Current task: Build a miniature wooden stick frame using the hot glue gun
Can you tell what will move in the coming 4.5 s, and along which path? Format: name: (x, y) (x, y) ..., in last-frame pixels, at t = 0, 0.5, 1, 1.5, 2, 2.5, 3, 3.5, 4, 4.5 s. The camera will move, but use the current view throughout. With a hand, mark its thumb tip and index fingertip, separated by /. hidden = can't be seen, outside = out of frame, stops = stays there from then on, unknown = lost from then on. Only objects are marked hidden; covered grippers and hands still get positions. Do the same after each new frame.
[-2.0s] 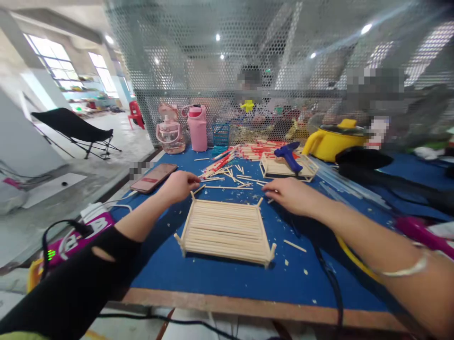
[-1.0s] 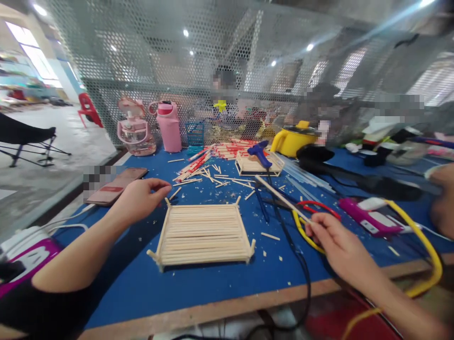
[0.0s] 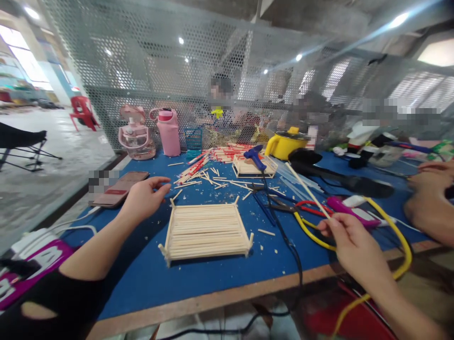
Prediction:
long wooden stick: (309, 192) (218, 180) (209, 192) (208, 194) (207, 195) (207, 195) (210, 195) (210, 191) (209, 193) (208, 195)
left hand: (173, 185)/(171, 182) (168, 183)/(173, 191) (176, 195)/(176, 189) (175, 195)/(175, 191) (174, 195)/(175, 193) (173, 195)/(176, 193) (179, 195)/(177, 194) stops
right hand: (327, 218)/(326, 224) (247, 184)/(248, 189) (240, 193)/(241, 196) (239, 192)/(238, 196) (238, 196)/(235, 197) (236, 195)/(236, 198) (240, 190)/(242, 193) (239, 192)/(242, 195) (239, 193)/(241, 196) (239, 194)/(237, 195)

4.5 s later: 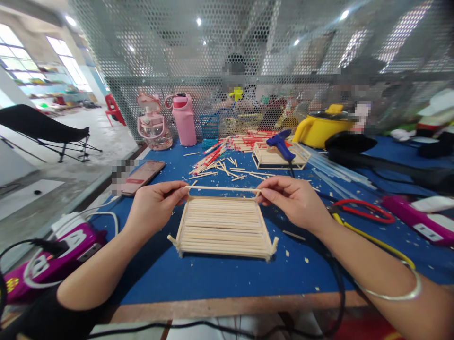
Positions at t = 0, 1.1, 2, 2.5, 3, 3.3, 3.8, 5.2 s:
long wooden stick: (223, 189) (223, 188) (223, 188) (223, 188) (223, 188) (221, 188) (222, 189) (244, 185)
left hand: (191, 188)/(191, 188) (190, 187)/(190, 187) (188, 190)/(189, 185) (188, 189)/(189, 185) (188, 188)/(188, 185) (188, 187)/(188, 185) (188, 189)/(188, 185) (228, 182)/(227, 193)
right hand: (260, 190)/(258, 191) (260, 191)/(256, 192) (261, 192)/(257, 192) (262, 193)/(256, 193) (262, 191)/(256, 192) (262, 193)/(255, 193) (261, 192)/(256, 193) (265, 193)/(256, 180)

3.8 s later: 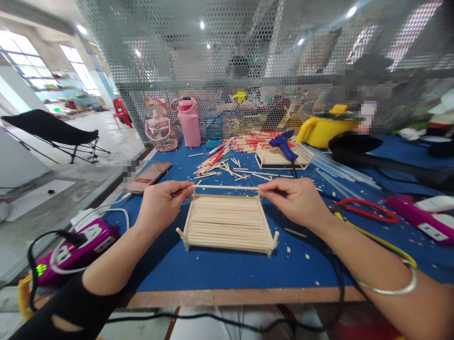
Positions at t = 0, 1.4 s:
long wooden stick: (226, 188) (247, 184)
left hand: (194, 187)/(194, 185) (231, 181)/(231, 192)
right hand: (263, 191)/(258, 192) (267, 192)/(258, 179)

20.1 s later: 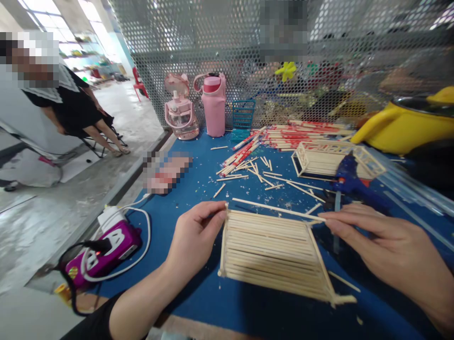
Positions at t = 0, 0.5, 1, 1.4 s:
left hand: (226, 212)/(230, 207) (224, 197)/(231, 186) (237, 208)/(250, 198) (242, 208)/(255, 189)

